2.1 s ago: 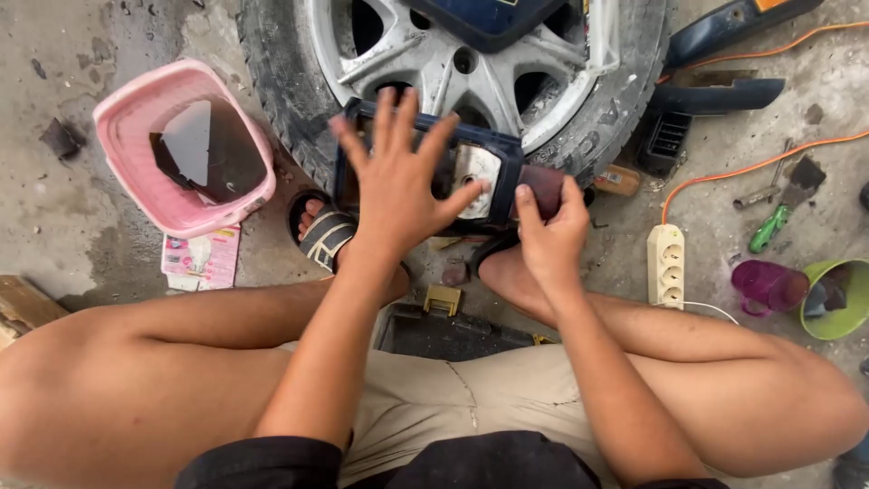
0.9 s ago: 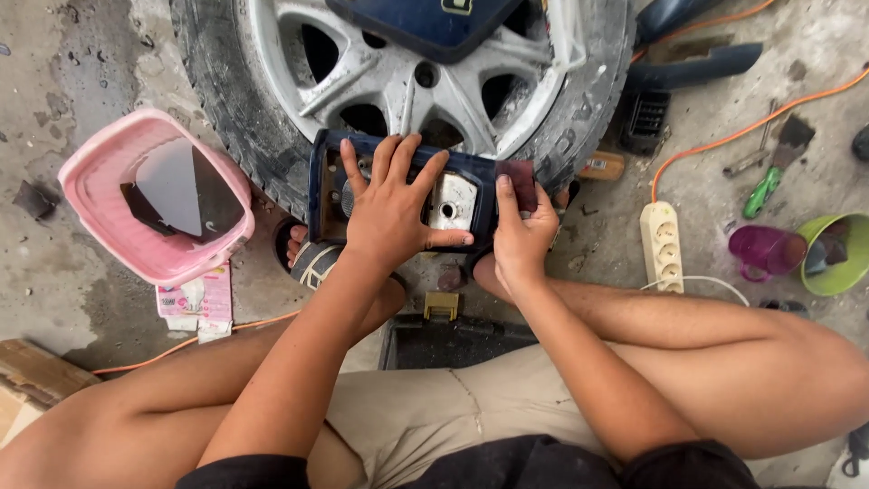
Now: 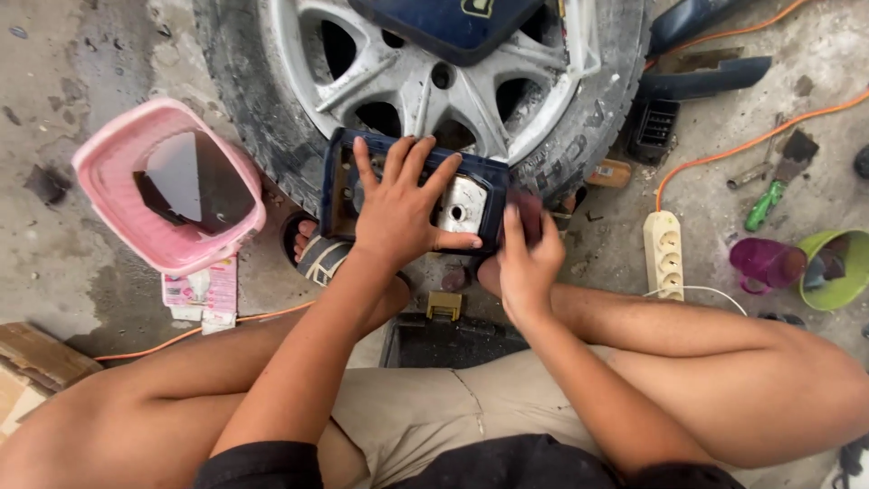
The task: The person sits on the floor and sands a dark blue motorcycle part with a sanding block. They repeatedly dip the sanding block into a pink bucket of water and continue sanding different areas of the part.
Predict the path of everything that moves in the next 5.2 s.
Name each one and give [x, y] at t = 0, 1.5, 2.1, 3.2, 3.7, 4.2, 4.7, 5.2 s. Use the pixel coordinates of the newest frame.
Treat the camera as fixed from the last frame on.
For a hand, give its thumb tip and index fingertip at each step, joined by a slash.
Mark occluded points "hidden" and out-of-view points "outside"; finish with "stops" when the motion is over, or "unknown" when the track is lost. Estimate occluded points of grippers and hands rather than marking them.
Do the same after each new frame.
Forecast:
maroon sanding block: [523, 216] [527, 226] [522, 228] [529, 214] [525, 223] [532, 188] [531, 192] [524, 217]
right hand: [509, 206]/[511, 213] [512, 214]/[514, 222] [512, 212]/[512, 222] [515, 200]/[518, 201] [501, 211]/[513, 207] [512, 174]/[527, 169] [516, 173]/[520, 177] [502, 199]/[509, 200]

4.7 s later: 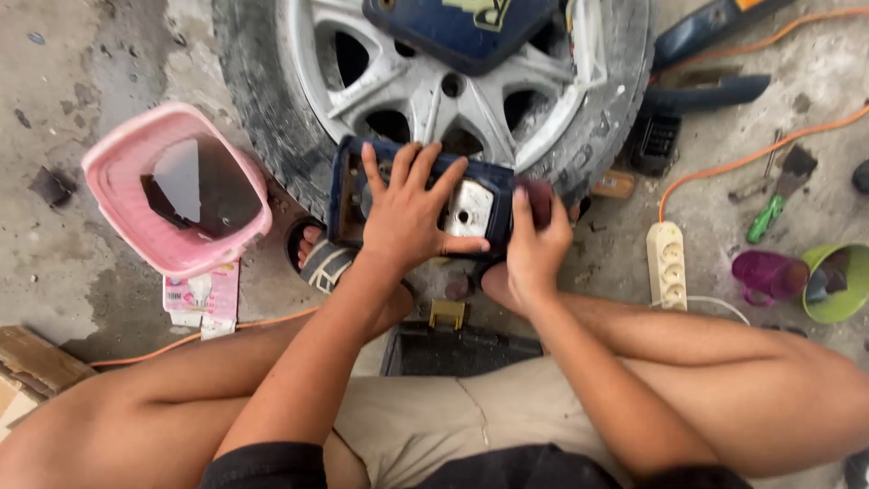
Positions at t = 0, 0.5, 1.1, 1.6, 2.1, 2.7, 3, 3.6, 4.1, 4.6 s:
maroon sanding block: [534, 204] [527, 228] [529, 221] [531, 222] [535, 204] [540, 194] [536, 216] [531, 217] [543, 195] [539, 196]
right hand: [519, 185]/[523, 189] [505, 211]/[512, 212] [514, 206]/[518, 206] [514, 208]/[518, 207] [518, 189]/[525, 189] [515, 186]/[535, 174] [521, 198]/[524, 205] [516, 203]/[519, 212] [525, 189]/[534, 190] [520, 181]/[522, 188]

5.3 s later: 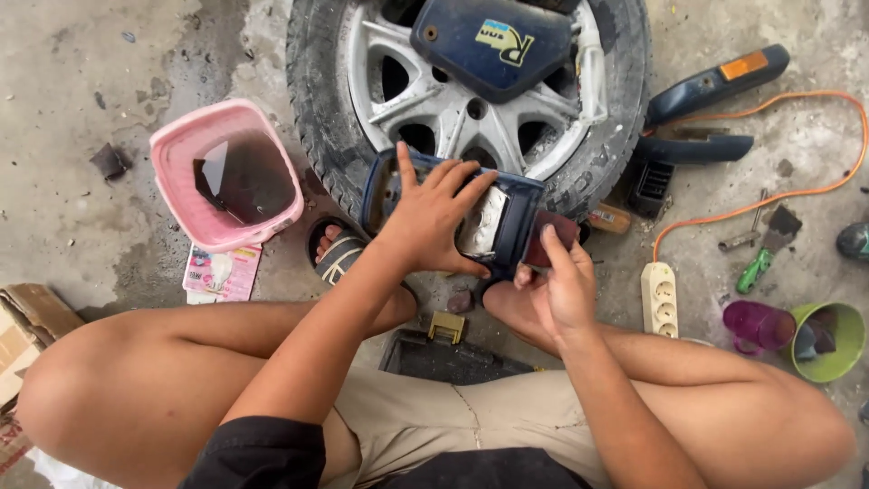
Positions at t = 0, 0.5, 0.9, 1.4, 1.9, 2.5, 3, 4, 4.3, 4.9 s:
dark blue motorcycle light housing: [451, 208] [434, 228] [411, 227] stops
maroon sanding block: [551, 239] [554, 240] [514, 225] [511, 243] [504, 221] [508, 229] [505, 211] [512, 240] [531, 189] [509, 231]
left hand: [484, 272]/[494, 172] [482, 279]/[494, 173] [460, 268]/[467, 182] [466, 263]/[469, 183] [468, 268]/[470, 187] stops
right hand: [549, 224]/[538, 237] [545, 230]/[535, 226] [502, 223]/[506, 216] [501, 241]/[503, 238] [482, 214]/[491, 217] [492, 223]/[497, 229] [488, 207]/[497, 212] [494, 233]/[498, 238] [515, 185]/[520, 188] [493, 229]/[500, 228]

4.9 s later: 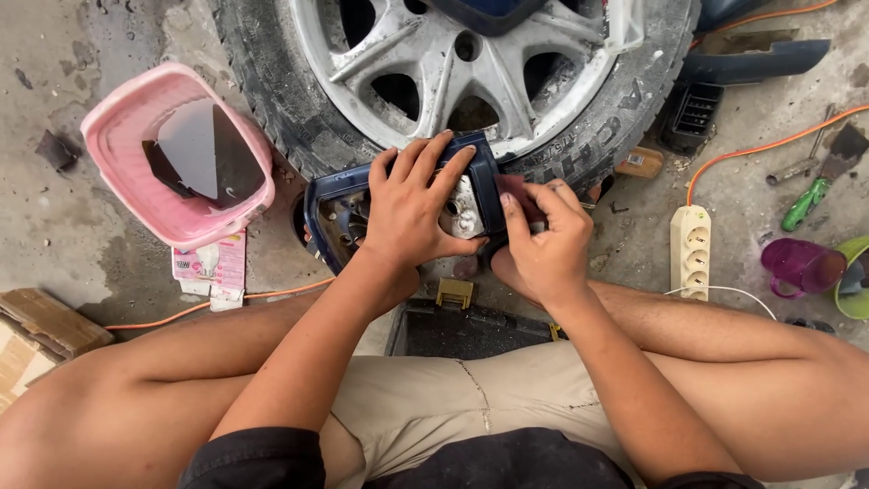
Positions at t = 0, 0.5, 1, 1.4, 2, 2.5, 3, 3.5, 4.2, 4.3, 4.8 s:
maroon sanding block: [519, 197] [530, 180] [523, 196] [553, 194] [538, 184] [541, 188] [535, 190] [529, 180] [533, 188] [535, 202] [538, 181]
right hand: [500, 196]/[509, 194] [533, 185]/[559, 158] [507, 205]/[543, 160] [533, 186]/[532, 174] [519, 193]/[539, 157] [514, 190]/[538, 161] [501, 181]/[517, 191] [500, 169]/[510, 182] [500, 181]/[510, 191] [507, 193]/[513, 208] [505, 176]/[523, 184]

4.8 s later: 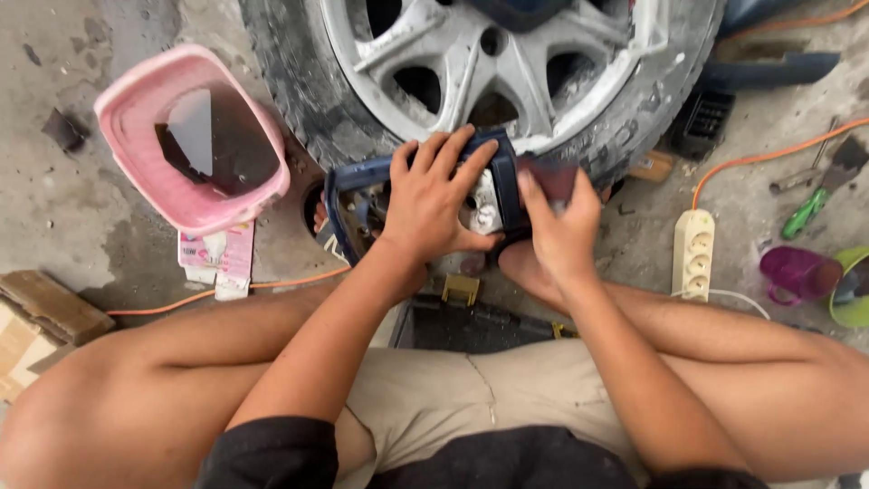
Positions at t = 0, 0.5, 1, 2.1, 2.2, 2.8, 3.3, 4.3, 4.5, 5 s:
maroon sanding block: [547, 179] [540, 167] [543, 200] [537, 184] [543, 203] [541, 201] [562, 191] [538, 172] [540, 169] [545, 168]
right hand: [515, 173]/[532, 182] [509, 154]/[522, 167] [515, 189]/[525, 205] [508, 173]/[521, 191] [513, 188]/[528, 207] [506, 189]/[524, 210] [542, 188]/[555, 194] [505, 168]/[521, 181] [506, 167]/[524, 185] [513, 160]/[531, 182]

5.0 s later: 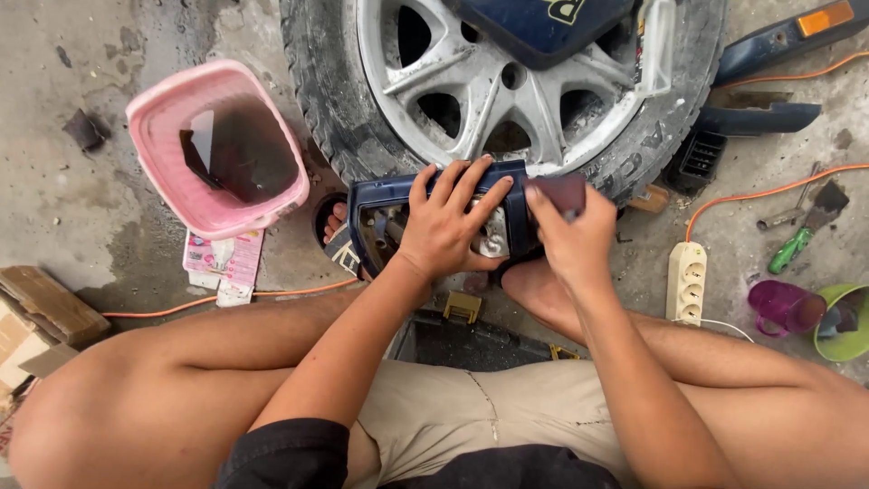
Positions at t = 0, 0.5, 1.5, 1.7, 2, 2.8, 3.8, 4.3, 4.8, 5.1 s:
maroon sanding block: [557, 194] [555, 182] [544, 159] [559, 209] [553, 180] [555, 200] [550, 205] [560, 206] [557, 186] [560, 199]
right hand: [527, 185]/[542, 207] [522, 177]/[538, 194] [522, 156]/[530, 171] [532, 199]/[537, 219] [522, 178]/[538, 195] [528, 190]/[540, 204] [529, 198]/[543, 213] [531, 200]/[545, 212] [526, 173]/[541, 184] [528, 193]/[536, 206]

